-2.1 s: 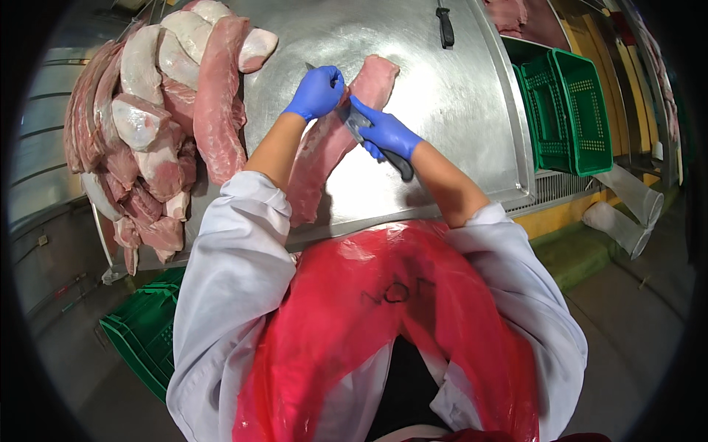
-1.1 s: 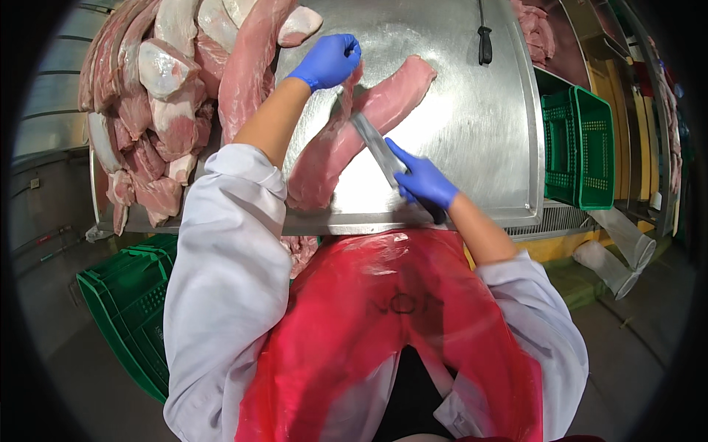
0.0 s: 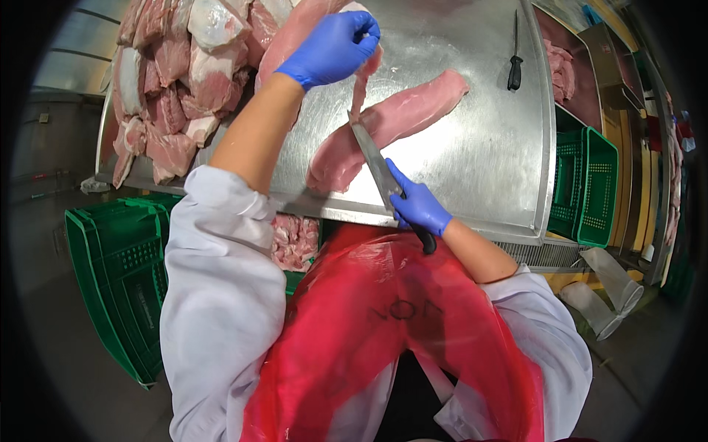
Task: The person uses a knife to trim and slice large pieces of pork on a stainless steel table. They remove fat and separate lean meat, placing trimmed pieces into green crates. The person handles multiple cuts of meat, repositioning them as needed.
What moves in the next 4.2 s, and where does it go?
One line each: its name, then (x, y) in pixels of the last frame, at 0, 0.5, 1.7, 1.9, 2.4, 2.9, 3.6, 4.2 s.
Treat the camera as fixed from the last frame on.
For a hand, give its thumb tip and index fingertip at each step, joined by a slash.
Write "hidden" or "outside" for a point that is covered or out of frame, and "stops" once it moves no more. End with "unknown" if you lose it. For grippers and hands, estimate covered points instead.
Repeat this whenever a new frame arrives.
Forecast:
large black-handled knife: (385, 182) (419, 158) (441, 162) (442, 183) (543, 199) (548, 225) (557, 237) (496, 208)
black-handled honing steel: (515, 52) (515, 52) (515, 52) (515, 52) (515, 52) (518, 53) (521, 55) (479, 157)
lean pork loin: (382, 124) (382, 124) (388, 122) (357, 113) (459, 101) (572, 78) hidden hidden
cut half of lean pork loin: hidden hidden (453, 99) (453, 99) (594, 24) hidden hidden hidden
thin strip of pork trim: (364, 75) (254, 223) hidden hidden hidden hidden hidden hidden
left hand: (374, 43)/(369, 45) (218, 228)/(219, 234) (391, 134)/(389, 110) (365, 118)/(348, 93) (461, 101)/(443, 59) (542, 48)/(543, 56) (524, 84)/(513, 54) (438, 193)/(426, 187)
right hand: (393, 197)/(388, 161) (421, 176)/(423, 150) (452, 185)/(448, 150) (459, 216)/(459, 182) (533, 231)/(551, 207) (532, 261)/(547, 245) (543, 257)/(551, 245) (510, 242)/(506, 209)

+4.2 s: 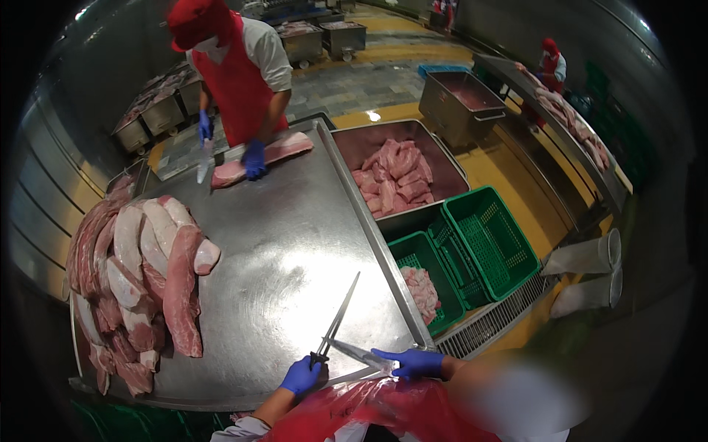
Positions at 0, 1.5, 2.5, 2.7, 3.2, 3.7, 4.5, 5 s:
large black-handled knife: (363, 356) (372, 342) (395, 316) (396, 314) (386, 308) (385, 317) (284, 279) (277, 258)
black-handled honing steel: (335, 323) (264, 358) (320, 239) stops
long pork loin with a fat side: (181, 290) (181, 290) (181, 290) (186, 267) (196, 293) (235, 316) (269, 319) (271, 321)
left hand: (320, 364)/(314, 363) (265, 399)/(259, 392) (237, 245)/(225, 240) (193, 261)/(176, 258) (198, 275)/(190, 261) (232, 356)/(220, 326) (259, 283)/(252, 263) (267, 284)/(262, 263)
right hand: (392, 372)/(375, 350) (391, 352)/(397, 354) (403, 333)/(402, 340) (400, 337)/(400, 341) (389, 334)/(389, 336) (388, 341)/(388, 342) (287, 290)/(290, 264) (279, 267)/(282, 245)

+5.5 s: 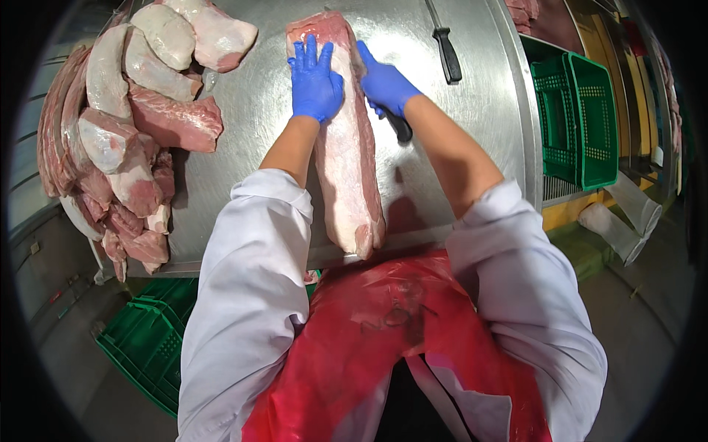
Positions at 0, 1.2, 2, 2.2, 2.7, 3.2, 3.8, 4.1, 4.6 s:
large black-handled knife: (363, 75) (534, 214) (492, 148) (416, 137) (404, 142) (361, 202) (328, 222) (281, 223) (259, 242)
long pork loin with a fat side: (345, 138) (338, 144) (357, 159) (359, 172) (346, 169) (338, 190) (326, 216) (307, 252) (308, 223)
long thick strip of pork trim: hidden hidden (417, 182) (336, 171) (282, 166) (256, 191) (224, 328) (204, 382) (165, 369)
left hand: (334, 73)/(329, 43) (319, 122)/(325, 95) (394, 174)/(389, 166) (322, 135)/(316, 124) (272, 167)/(260, 145) (245, 155)/(248, 131) (176, 283)/(165, 222) (99, 388)/(61, 344) unknown
right hand: (365, 83)/(365, 49) (531, 236)/(542, 198) (496, 180)/(504, 138) (424, 165)/(421, 119) (404, 159)/(406, 112) (382, 214)/(356, 179) (338, 236)/(321, 200) (292, 234)/(277, 198) (277, 253)/(254, 220)

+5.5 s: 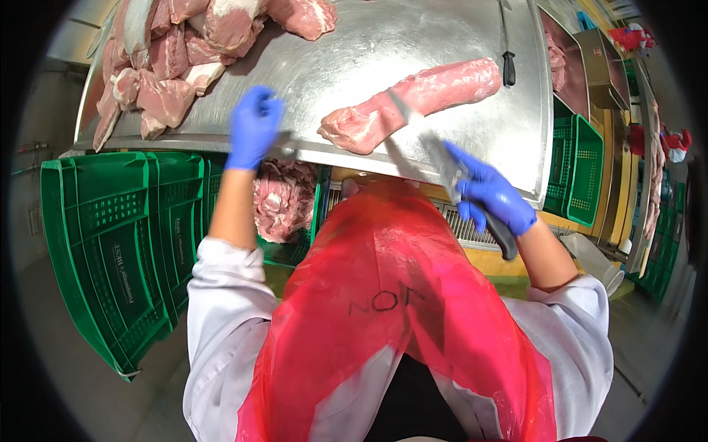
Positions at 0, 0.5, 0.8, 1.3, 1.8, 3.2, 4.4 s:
large black-handled knife: (445, 166) (380, 116) (366, 155) (355, 161) (421, 80) (544, 150) (540, 155)
long pork loin with a fat side: (409, 102) (419, 98) (414, 99) (407, 96) (408, 94) (511, 82) (450, 91)
small scrap of pork: hidden hidden (338, 126) (318, 120) (249, 164) hidden hidden
left hand: (282, 104)/(276, 99) (341, 115)/(330, 118) (336, 114)/(327, 121) (316, 105)/(315, 112) (241, 176)/(230, 176) (457, 82)/(452, 62) (460, 89)/(446, 70)
right hand: (457, 185)/(445, 151) (381, 134)/(390, 105) (374, 164)/(371, 136) (366, 177)/(358, 142) (430, 97)/(422, 63) (538, 162)/(549, 149) (533, 170)/(545, 155)

